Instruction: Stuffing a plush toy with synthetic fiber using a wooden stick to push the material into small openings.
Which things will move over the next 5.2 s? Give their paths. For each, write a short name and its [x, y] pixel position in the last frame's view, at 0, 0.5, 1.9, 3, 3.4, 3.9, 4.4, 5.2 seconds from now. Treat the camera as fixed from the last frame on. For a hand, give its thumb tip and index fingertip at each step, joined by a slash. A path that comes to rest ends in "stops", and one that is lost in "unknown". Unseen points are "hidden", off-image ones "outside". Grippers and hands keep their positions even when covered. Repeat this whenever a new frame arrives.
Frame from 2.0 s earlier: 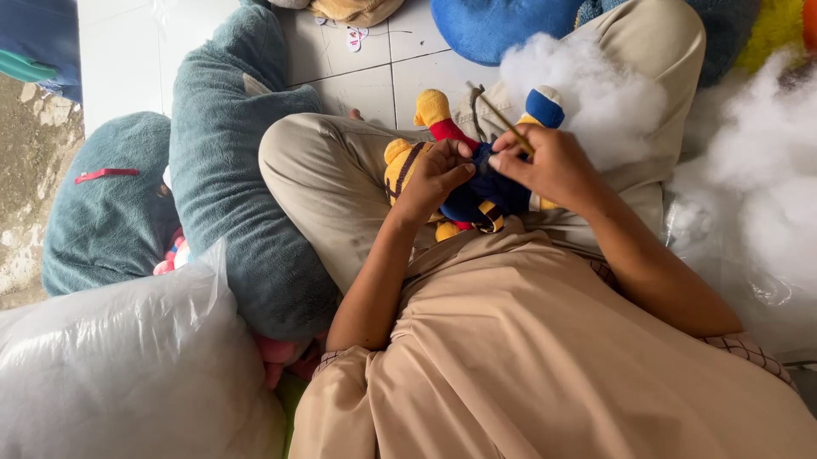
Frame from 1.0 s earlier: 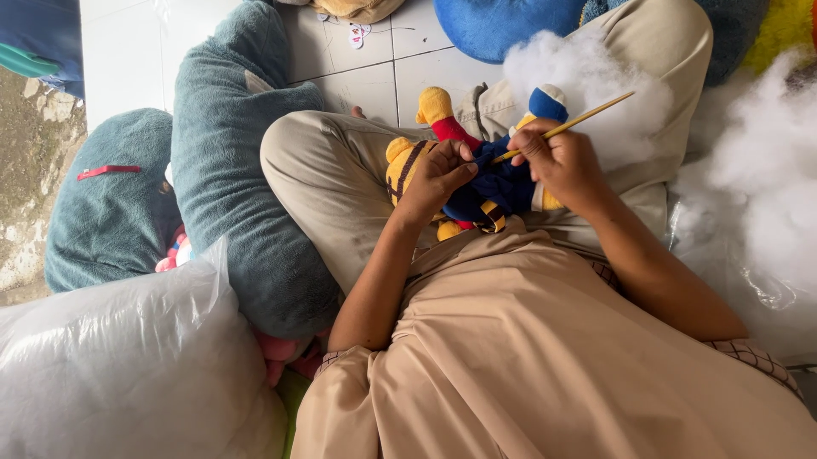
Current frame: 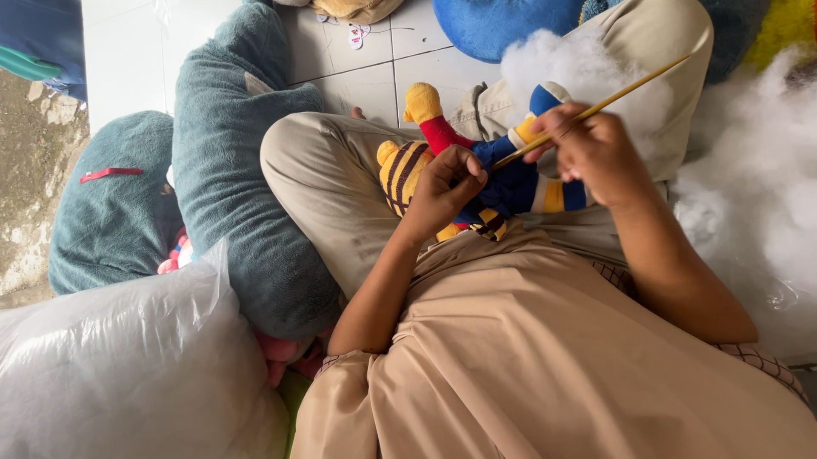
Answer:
wooden stick: [587, 113] [582, 123] [706, 63] [617, 98] [618, 92] [626, 98] [616, 92] [565, 139]
clump of white fiber stuffing: [585, 82] [585, 82] [607, 81] [576, 90] [572, 89] [576, 84] [568, 87] [592, 85]
small tuft of white fiber: hidden hidden hidden hidden [534, 103] [515, 104] [502, 106] [534, 129]
left hand: [484, 173]/[481, 172] [487, 175]/[481, 171] [493, 177]/[497, 175] [572, 109]/[578, 105] [529, 104]/[539, 102] [510, 106]/[517, 106] [502, 108]/[504, 101] [528, 129]/[530, 111]
right hand: [550, 114]/[534, 131] [536, 133]/[536, 143] [674, 87]/[677, 86] [605, 118]/[612, 104] [621, 110]/[623, 102] [602, 120]/[610, 81] [597, 107]/[610, 104] [544, 135]/[548, 125]

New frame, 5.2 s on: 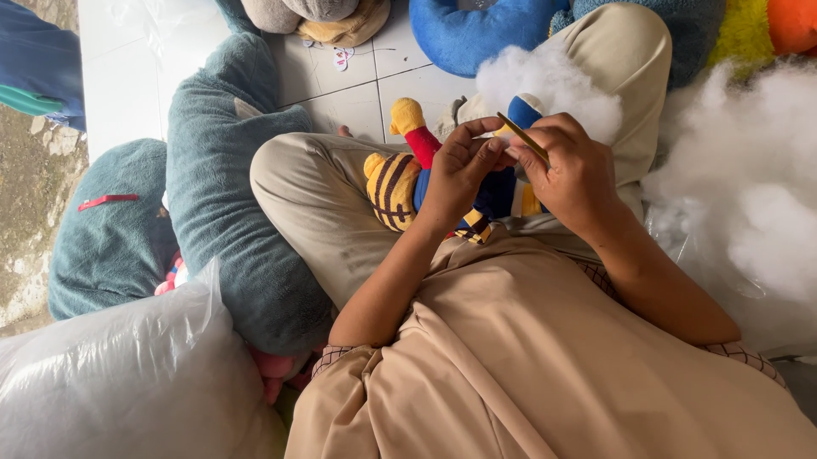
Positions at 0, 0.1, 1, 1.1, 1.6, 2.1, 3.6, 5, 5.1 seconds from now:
wooden stick: [535, 148] [530, 148] [537, 128] [526, 135] [493, 158] [470, 182] [517, 140] [517, 153] [596, 104]
small tuft of white fiber: [506, 140] [504, 141] [512, 152] [508, 151] [480, 164] hidden hidden hidden hidden
left hand: [500, 141]/[502, 123] [503, 140]/[510, 127] [485, 154]/[455, 137] [491, 176]/[462, 171] [456, 176]/[460, 179] [460, 178]/[461, 178] [458, 176]/[458, 176] [457, 175]/[456, 178] [455, 170]/[455, 172]
right hand: [515, 145]/[517, 136] [514, 141]/[520, 135] [512, 143]/[513, 139] [509, 146]/[509, 139] [481, 162]/[480, 157] [479, 187]/[481, 184] [481, 165]/[474, 162] [485, 166]/[482, 172] [560, 107]/[543, 133]

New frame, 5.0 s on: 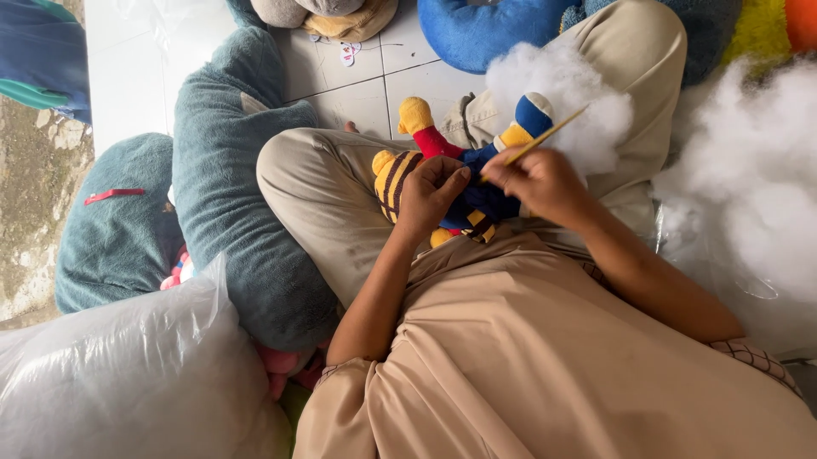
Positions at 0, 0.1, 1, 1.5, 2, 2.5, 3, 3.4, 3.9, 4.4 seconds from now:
wooden stick: [526, 149] [609, 99] [642, 100] [670, 103] [654, 100] [685, 98] [539, 139] [504, 163] [509, 158] [613, 118]
clump of white fiber stuffing: [567, 98] [567, 98] [573, 95] [577, 90] [566, 80] [562, 89] [564, 101] stops
small tuft of white fiber: hidden hidden hidden [613, 114] [606, 117] [622, 112] [498, 164] [469, 168] [471, 169] hidden
left hand: [465, 171]/[464, 174] [462, 166]/[463, 168] [567, 145]/[568, 102] [574, 120]/[574, 130] [596, 131]/[601, 112] [597, 163]/[591, 114] [468, 178]/[450, 185] [457, 174]/[457, 181] stops
right hand: [494, 162]/[491, 168] [572, 102]/[554, 129] [601, 113]/[605, 111] [625, 121]/[627, 122] [607, 112]/[607, 116] [627, 110]/[631, 103] [504, 166]/[506, 157] [476, 169]/[476, 163] [487, 167]/[487, 162] [557, 125]/[539, 141]

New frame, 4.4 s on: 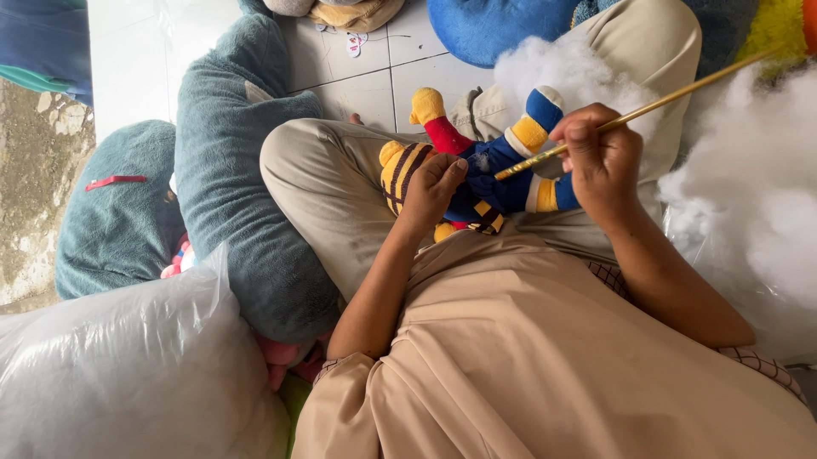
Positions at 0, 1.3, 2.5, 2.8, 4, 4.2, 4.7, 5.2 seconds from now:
wooden stick: [634, 115] [538, 157] [574, 116] [525, 153] [542, 150] [629, 91] [639, 96] [643, 103]
left hand: [463, 164]/[467, 174] [460, 165]/[467, 176] [462, 167]/[467, 178] [465, 166]/[468, 178] [467, 178]/[468, 180] [466, 177]/[466, 177] [522, 139]/[525, 125] [594, 137]/[604, 108]
right hand: [577, 120]/[556, 136] [487, 154]/[489, 165] [517, 141]/[515, 144] [480, 171]/[483, 170] [494, 170]/[494, 171] [588, 108]/[575, 123] [618, 123]/[633, 104] [625, 134]/[635, 113]

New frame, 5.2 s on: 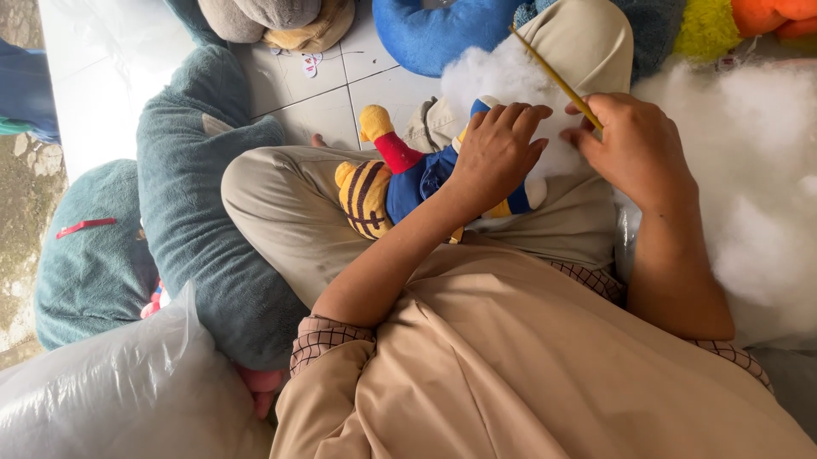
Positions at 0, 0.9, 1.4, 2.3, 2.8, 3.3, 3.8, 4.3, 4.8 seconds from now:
wooden stick: [581, 105] [582, 109] [462, 148] [431, 184] [541, 107] [481, 152] [467, 172] [472, 168] [484, 145]
clump of white fiber stuffing: [517, 97] [491, 92] [505, 114] stops
small tuft of white fiber: hidden [530, 146] [446, 175] hidden hidden hidden hidden hidden hidden
left hand: [540, 141]/[545, 113] [549, 146]/[538, 89] [441, 189]/[423, 190] [424, 189]/[428, 191] [416, 184]/[422, 188] stops
right hand: [568, 136]/[575, 114] [544, 139]/[535, 145] [451, 174]/[443, 159] [444, 197]/[448, 186] [494, 139]/[476, 152] [430, 171]/[428, 176] [425, 181]/[427, 188] [426, 175]/[428, 178] [434, 167]/[436, 177]

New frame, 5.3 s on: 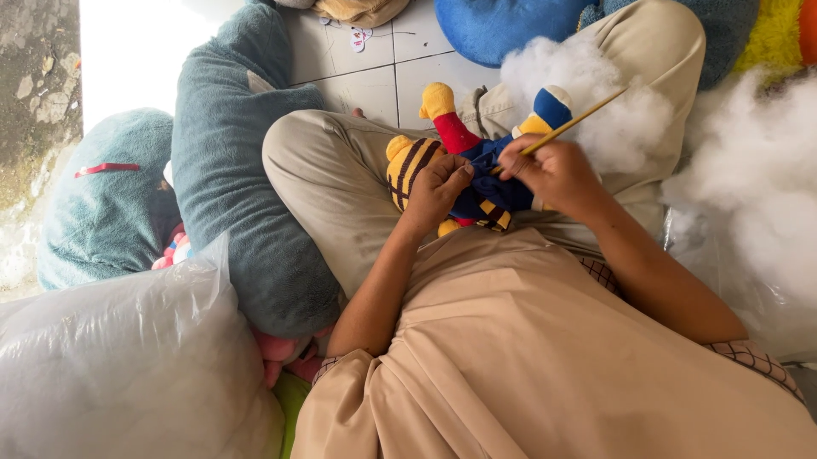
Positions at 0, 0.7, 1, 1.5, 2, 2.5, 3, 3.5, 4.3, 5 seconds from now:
wooden stick: [555, 133] [562, 132] [585, 131] [587, 132] [554, 144] [538, 154] [658, 82] [598, 112] [698, 72] [638, 89]
clump of white fiber stuffing: [592, 97] [592, 97] [592, 97] [592, 97] [592, 97] [592, 97] [592, 97] [580, 98] [584, 85] [575, 92]
left hand: [469, 170]/[473, 175] [468, 169]/[472, 174] [470, 168]/[471, 175] [476, 173]/[473, 170] [471, 168]/[470, 167] [472, 170]/[471, 170] [368, 398]/[490, 346] [500, 427]/[561, 373] [564, 112]/[578, 90] [610, 165]/[601, 80]
right hand: [499, 154]/[499, 167] [508, 148]/[509, 167] [522, 140]/[520, 158] [529, 137]/[529, 153] [506, 151]/[507, 164] [501, 160]/[504, 173] [648, 88]/[633, 93] [608, 134]/[612, 138] [668, 79]/[659, 69] [615, 109]/[627, 104]

